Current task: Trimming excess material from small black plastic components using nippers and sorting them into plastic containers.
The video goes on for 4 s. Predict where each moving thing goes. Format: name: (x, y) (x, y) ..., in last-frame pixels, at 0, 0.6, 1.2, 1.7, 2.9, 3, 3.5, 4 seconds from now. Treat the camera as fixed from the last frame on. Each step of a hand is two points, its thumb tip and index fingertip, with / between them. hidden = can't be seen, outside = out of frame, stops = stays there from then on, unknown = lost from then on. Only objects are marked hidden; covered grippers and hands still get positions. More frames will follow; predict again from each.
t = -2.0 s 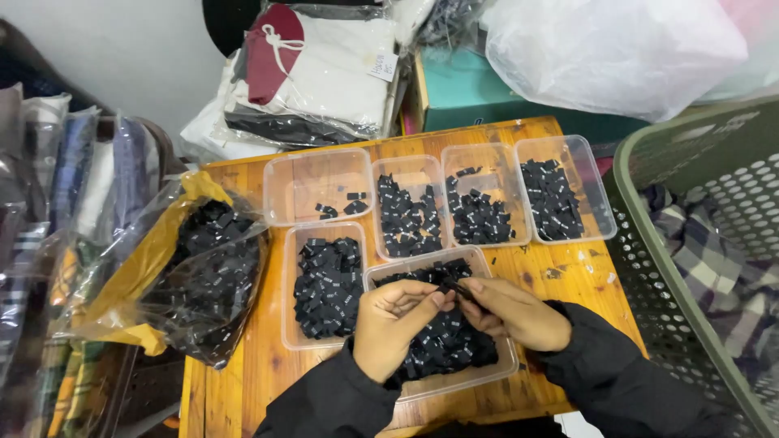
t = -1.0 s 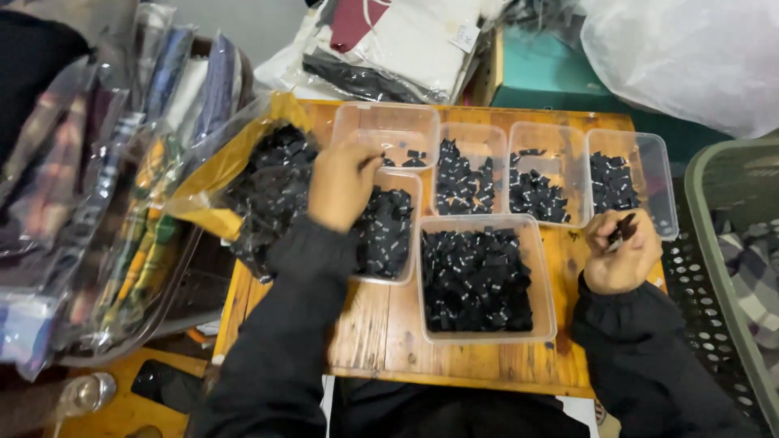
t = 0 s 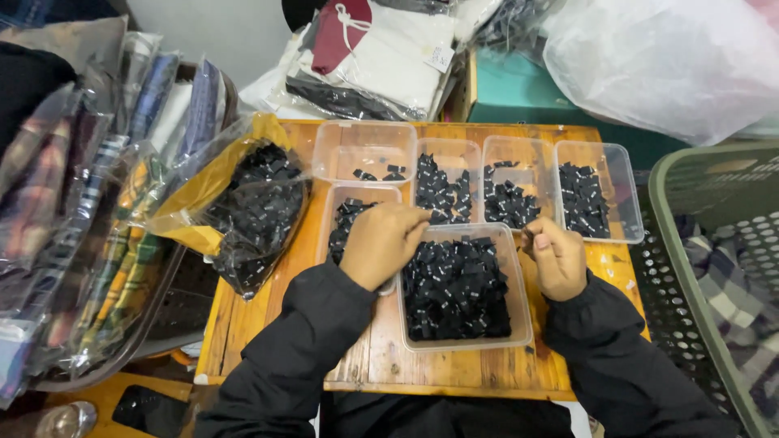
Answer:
small metal nippers: (523, 235) (522, 235) (529, 234) (519, 259) (523, 260) (523, 260) (519, 259) (493, 270)
left hand: (423, 225)/(430, 218) (444, 278)/(436, 280) (460, 288)/(442, 287) (465, 265)/(467, 263) (464, 265)/(462, 253) (454, 256)/(464, 256) (474, 260)/(479, 259) (470, 254)/(472, 248)
right hand: (539, 233)/(524, 245) (535, 233)/(522, 245) (540, 233)/(524, 249) (489, 268)/(486, 262) (490, 272)/(490, 268) (490, 270)/(490, 268) (532, 249)/(494, 270) (494, 252)/(489, 292)

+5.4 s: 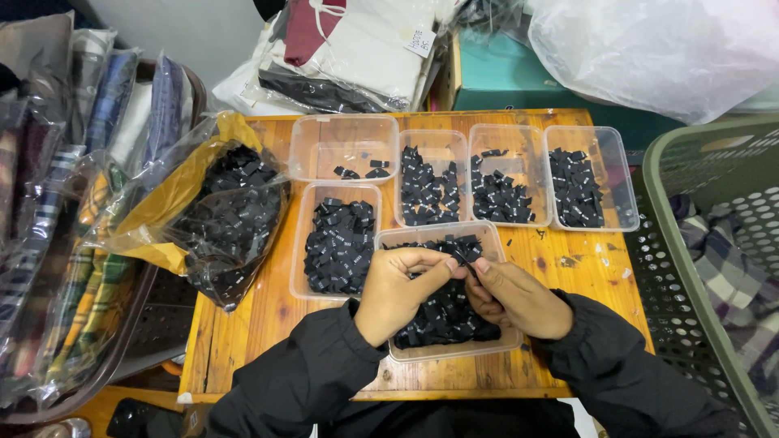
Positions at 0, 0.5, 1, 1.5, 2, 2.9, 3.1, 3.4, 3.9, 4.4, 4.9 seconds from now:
small metal nippers: (475, 273) (475, 272) (475, 272) (475, 273) (475, 275) (475, 273) (475, 273) (478, 270) (494, 262) (495, 262) (498, 255)
left hand: (457, 261)/(462, 254) (458, 264)/(463, 257) (458, 261)/(463, 256) (455, 261)/(461, 258) (457, 262)/(462, 259) (459, 265)/(462, 260) (459, 266)/(462, 259) (455, 259)/(461, 254) (462, 264)/(463, 252) (467, 276)/(466, 261) (457, 271)/(457, 267)
right hand: (476, 257)/(486, 302) (478, 256)/(486, 301) (479, 255)/(487, 303) (476, 256)/(484, 302) (476, 257)/(486, 302) (475, 255)/(487, 302) (474, 253)/(488, 300) (480, 250)/(485, 300) (465, 289)/(458, 264) (465, 283)/(460, 270) (475, 270)/(468, 268)

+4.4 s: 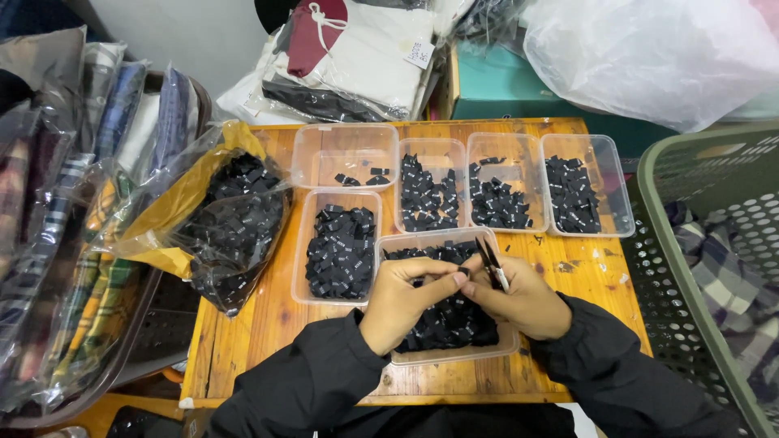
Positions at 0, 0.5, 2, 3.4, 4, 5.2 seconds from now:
small metal nippers: (493, 266) (496, 260) (471, 274) (471, 275) (471, 274) (488, 269)
left hand: (465, 279)/(464, 265) (456, 275)/(456, 271) (452, 267)/(452, 258) (456, 271)/(457, 265) (457, 271)/(457, 262) (447, 267)/(452, 258)
right hand: (464, 287)/(459, 274) (474, 274)/(466, 272) (479, 261)/(465, 303) (475, 262)/(480, 307) (476, 260)/(479, 305) (489, 248)/(468, 280)

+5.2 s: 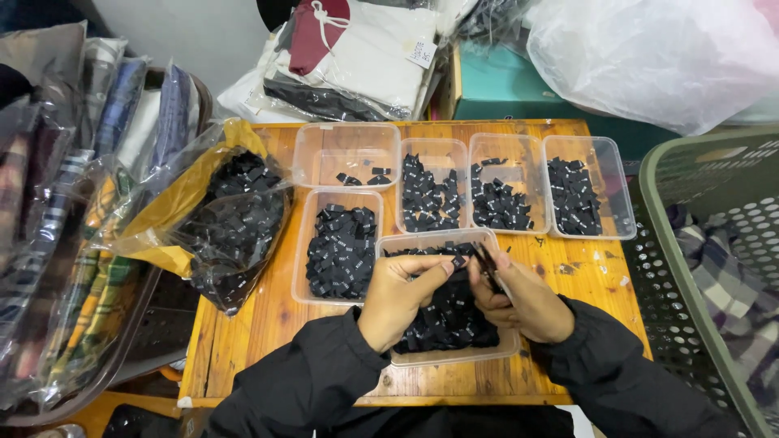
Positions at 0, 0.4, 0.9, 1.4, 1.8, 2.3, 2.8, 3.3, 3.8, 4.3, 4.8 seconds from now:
small metal nippers: (489, 270) (500, 261) (498, 255) (499, 252) (496, 251) (495, 253) (429, 171) (392, 139) (463, 286) (479, 268) (493, 241)
small black plastic piece: (459, 262) (464, 274) (467, 276) (467, 276) (465, 273) (466, 272) (406, 179) hidden hidden hidden hidden
small black plastic piece: hidden hidden hidden hidden hidden hidden hidden (426, 271) (435, 281) (442, 263) (454, 261)
left hand: (448, 268)/(454, 259) (459, 273)/(462, 263) (463, 278)/(466, 273) (458, 280)/(464, 278) (452, 278)/(458, 279) (458, 277)/(461, 277) (404, 240)/(458, 256) (409, 247)/(456, 245) (436, 258)/(447, 231) (430, 262)/(447, 249) (451, 267)/(450, 259)
right hand: (491, 250)/(469, 282) (473, 275)/(468, 269) (476, 268)/(473, 272) (479, 263)/(479, 269) (477, 265)/(474, 268) (475, 266)/(475, 270) (405, 181)/(406, 179) (382, 151)/(381, 153) (433, 294)/(432, 273) (445, 270)/(445, 266) (457, 249)/(456, 246)

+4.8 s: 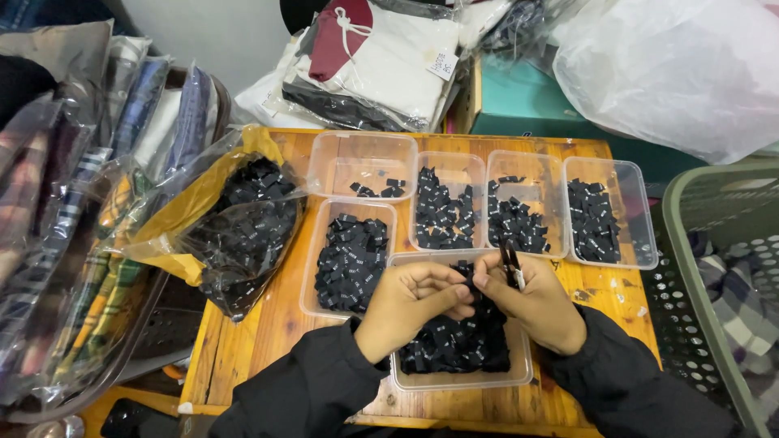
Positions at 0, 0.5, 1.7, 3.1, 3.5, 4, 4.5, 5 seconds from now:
small metal nippers: (512, 266) (508, 266) (470, 284) (475, 289) (475, 289) (475, 289) (473, 287) (502, 270)
small black plastic piece: (471, 285) (467, 284) (453, 272) (454, 272) (455, 271) (455, 272) (454, 271) (461, 283)
left hand: (468, 291)/(467, 282) (463, 289)/(464, 283) (453, 272)/(454, 266) (454, 273)/(455, 267) (454, 273)/(455, 267) (454, 275)/(455, 269) (454, 274)/(456, 266) (455, 283)/(468, 280)
right hand: (474, 272)/(473, 269) (473, 279)/(470, 275) (473, 269)/(476, 313) (474, 265)/(481, 308) (474, 267)/(479, 306) (474, 265)/(480, 308) (478, 263)/(481, 308) (466, 285)/(468, 281)

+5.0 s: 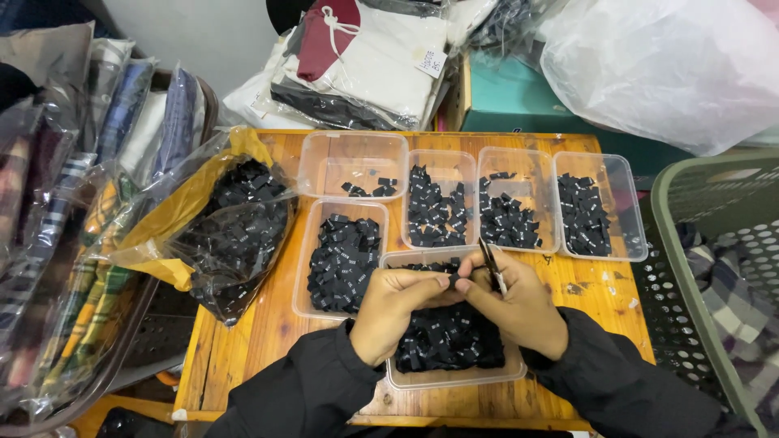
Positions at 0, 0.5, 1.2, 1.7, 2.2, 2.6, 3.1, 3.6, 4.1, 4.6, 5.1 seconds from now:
small metal nippers: (493, 268) (492, 257) (494, 257) (492, 256) (484, 274) (477, 282) (444, 306) (440, 296) (492, 279) (523, 268) (507, 258)
small black plastic piece: (453, 281) (458, 278) (460, 277) (454, 279) (349, 249) hidden hidden hidden hidden hidden hidden
small black plastic piece: hidden hidden hidden hidden hidden hidden hidden hidden (457, 283) (469, 269) (460, 274)
left hand: (447, 281)/(460, 278) (451, 284)/(461, 287) (449, 287)/(451, 285) (443, 285)/(447, 285) (347, 252)/(350, 257) (327, 251)/(336, 257) (346, 234)/(353, 230) (376, 249)/(384, 245) (422, 273)/(431, 263) (459, 273)/(465, 264) (454, 283)/(459, 271)
right hand: (458, 283)/(460, 279) (467, 271)/(471, 279) (472, 270)/(473, 277) (469, 269)/(468, 276) (453, 285)/(449, 285) (453, 289)/(449, 288) (465, 313)/(450, 282) (448, 307)/(434, 271) (462, 288)/(457, 281) (474, 267)/(473, 261) (467, 274)/(466, 265)

